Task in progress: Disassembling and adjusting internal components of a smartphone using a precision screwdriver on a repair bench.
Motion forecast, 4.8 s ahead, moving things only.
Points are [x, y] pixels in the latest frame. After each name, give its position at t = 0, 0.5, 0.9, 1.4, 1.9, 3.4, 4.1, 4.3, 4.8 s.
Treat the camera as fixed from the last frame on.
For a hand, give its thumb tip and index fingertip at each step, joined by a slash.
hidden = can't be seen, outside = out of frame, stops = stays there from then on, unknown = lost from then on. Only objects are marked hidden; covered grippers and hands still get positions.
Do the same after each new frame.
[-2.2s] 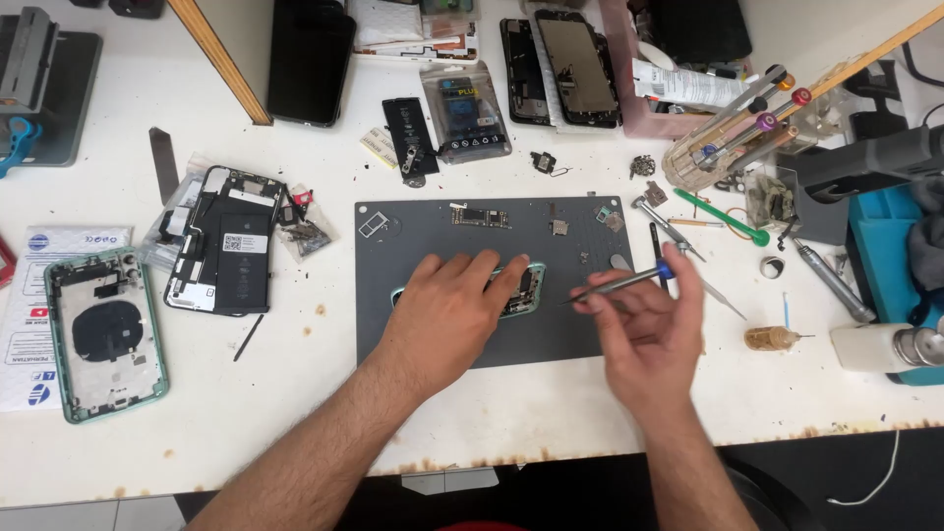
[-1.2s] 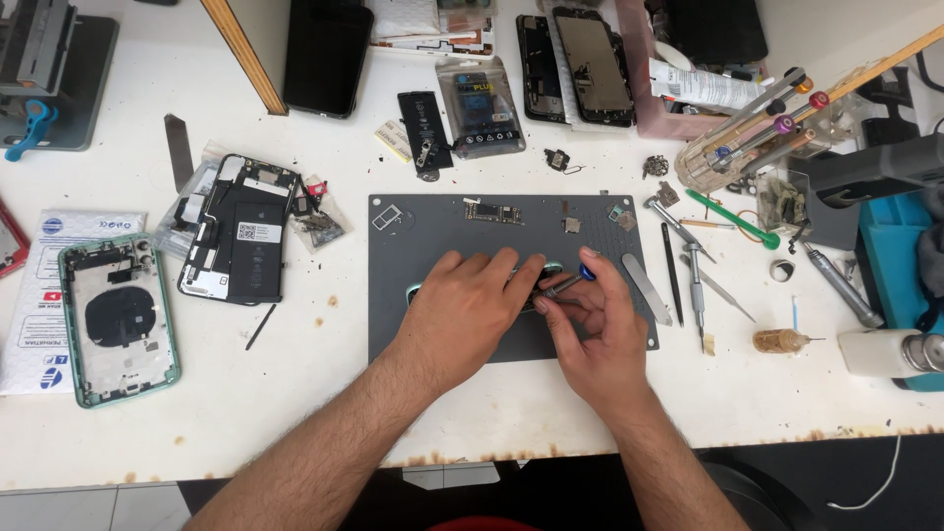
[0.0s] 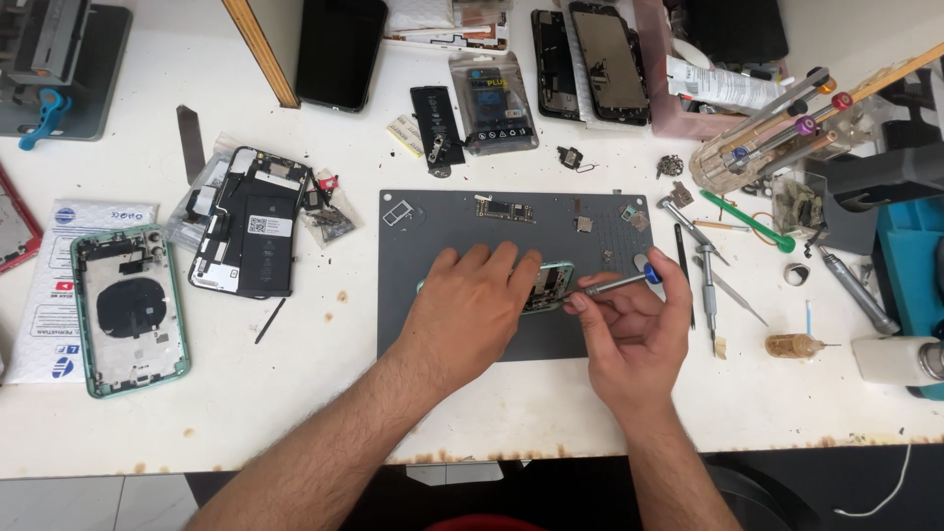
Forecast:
blue-capped precision screwdriver: [614, 283] [568, 284] [565, 283] [562, 284] [542, 286] [534, 279] stops
left hand: [500, 306]/[531, 255] [496, 311]/[531, 263] [493, 308]/[529, 262] [495, 309]/[528, 263] [496, 309]/[524, 266] [488, 303]/[515, 266] stops
right hand: [581, 304]/[652, 251] [548, 308]/[595, 252] [546, 305]/[592, 253] [543, 306]/[588, 255] [536, 308]/[555, 255] [534, 288]/[537, 245] [544, 277]/[543, 239] [545, 276]/[538, 239] [540, 278]/[534, 243]

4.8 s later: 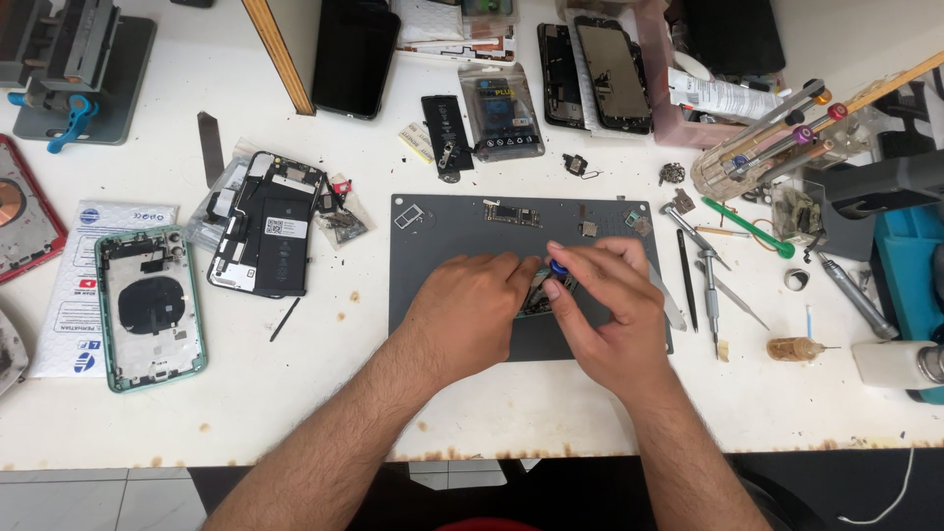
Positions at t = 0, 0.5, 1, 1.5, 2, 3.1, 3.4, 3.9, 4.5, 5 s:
blue-capped precision screwdriver: [547, 277] [566, 288] [593, 300] [586, 297] [585, 296] [689, 281] [683, 280] [681, 281] [680, 281] [593, 299]
left hand: [499, 300]/[526, 265] [509, 308]/[527, 264] [521, 309]/[530, 259] stops
right hand: [550, 278]/[545, 244] [554, 297]/[568, 260] [578, 324]/[616, 269] [573, 315]/[612, 267] [573, 315]/[609, 270] [658, 300]/[733, 257] [657, 299]/[726, 256] [653, 300]/[721, 255] [653, 299]/[720, 254] [573, 323]/[620, 269]

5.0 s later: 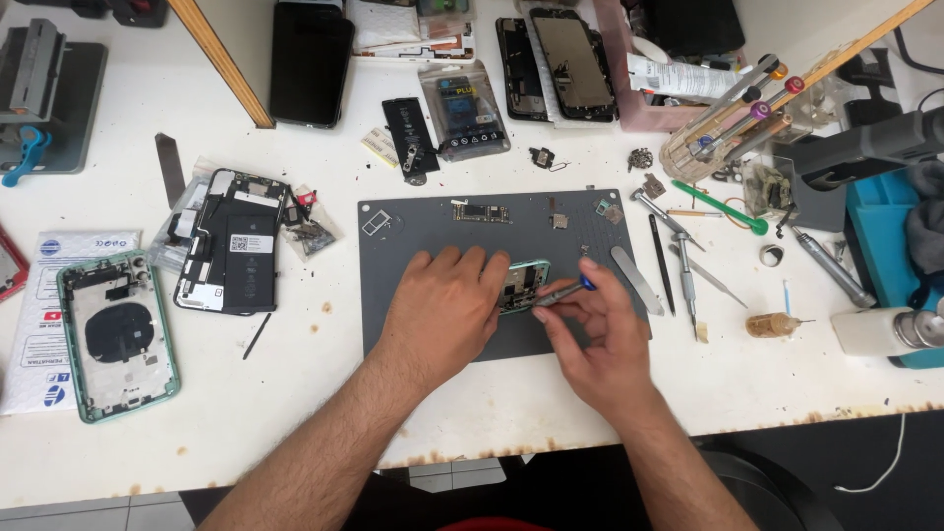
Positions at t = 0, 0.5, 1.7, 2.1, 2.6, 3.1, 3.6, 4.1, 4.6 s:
blue-capped precision screwdriver: [561, 292] [548, 291] [555, 287] [566, 286] [578, 273] [567, 253] stops
left hand: [488, 303]/[494, 265] [485, 304]/[494, 264] [492, 309]/[494, 263] [488, 303]/[506, 251] [487, 319]/[490, 244] [487, 314]/[487, 256] [492, 315]/[491, 280] [495, 311]/[491, 307] [497, 313]/[493, 309]
right hand: [544, 318]/[584, 260] [537, 310]/[567, 260] [541, 311]/[577, 257] [545, 308]/[589, 254] [558, 298]/[604, 236] [547, 286]/[586, 215] stops

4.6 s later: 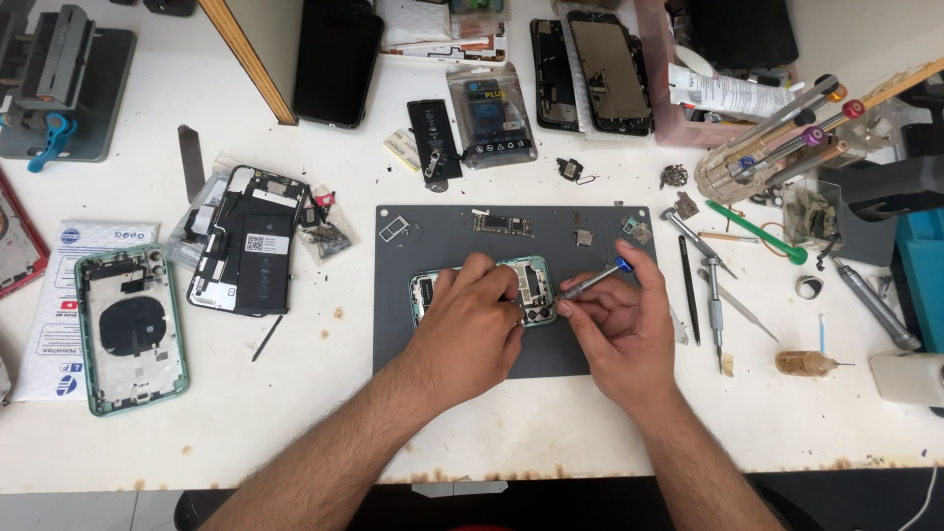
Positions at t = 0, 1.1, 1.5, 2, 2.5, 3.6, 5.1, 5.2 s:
mint green phone housing with components: [482, 296] [484, 297] [482, 297] [492, 309] stops
blue-capped precision screwdriver: [592, 282] [598, 275] [599, 273] [615, 299] [595, 309] [574, 313] [588, 314] [594, 314]
left hand: [513, 333]/[509, 329] [509, 334]/[505, 292] [507, 336]/[497, 271] [492, 341]/[519, 315] [495, 353]/[514, 332] [500, 355]/[515, 338] [512, 349]/[519, 335] [512, 350]/[520, 335]
right hand: [566, 309]/[620, 243] [572, 305]/[630, 233] [574, 304]/[632, 233] [585, 329]/[651, 260] [568, 335]/[624, 276] [559, 337]/[599, 283] [566, 337]/[616, 282] [569, 339]/[620, 283]

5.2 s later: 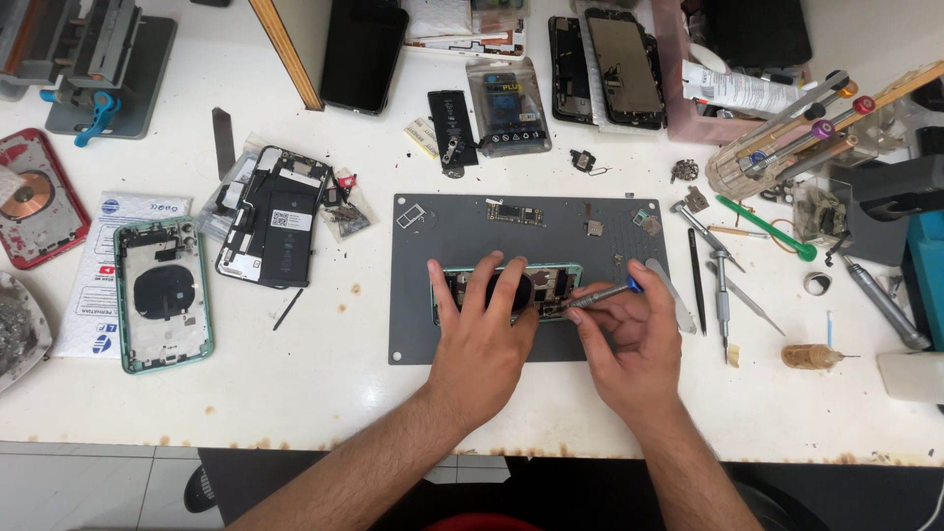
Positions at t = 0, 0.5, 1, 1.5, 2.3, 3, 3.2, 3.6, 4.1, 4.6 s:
blue-capped precision screwdriver: [602, 294] [677, 291] [676, 295] [677, 296] [681, 297] [601, 282] [593, 282] [592, 284] [589, 288] [585, 290]
right hand: [577, 318]/[628, 263] [648, 309]/[726, 259] [653, 310]/[716, 268] [653, 314]/[716, 268] [656, 315]/[723, 270] [580, 311]/[627, 242] [575, 309]/[619, 243] [573, 312]/[613, 248] [572, 316]/[607, 254] [570, 317]/[604, 257]

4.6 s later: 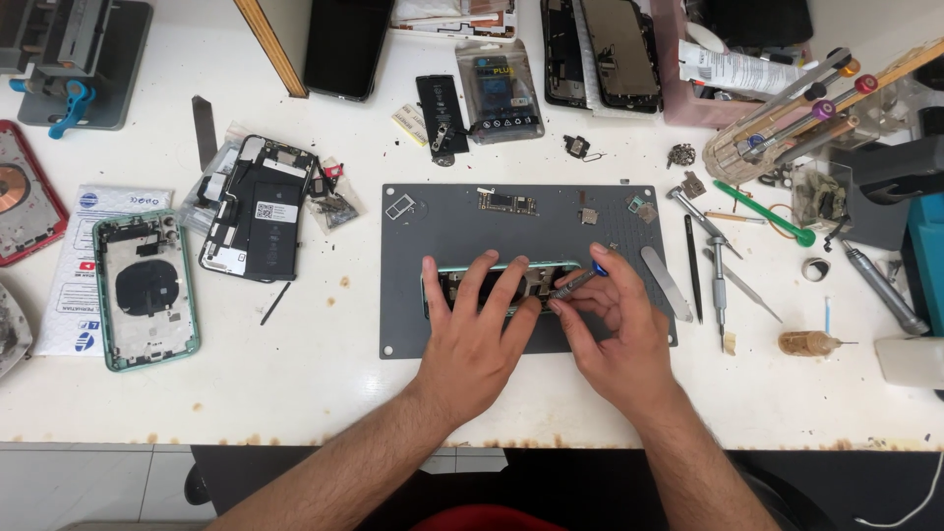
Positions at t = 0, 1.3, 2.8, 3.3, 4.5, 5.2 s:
mint green phone housing with components: [500, 289] [502, 289] [486, 280] [479, 285] [491, 296] [492, 295]
blue-capped precision screwdriver: [577, 282] [569, 284] [765, 258] [709, 289] [586, 286] [573, 284]
left hand: [514, 320]/[531, 302] [519, 319]/[520, 303] [495, 318]/[506, 248] [497, 323]/[482, 247] [485, 323]/[503, 272] [486, 322]/[502, 268]
right hand: [562, 309]/[596, 247] [562, 308]/[586, 249] [732, 280]/[740, 255] [720, 323]/[728, 296] [573, 309]/[651, 245] [563, 304]/[598, 255]

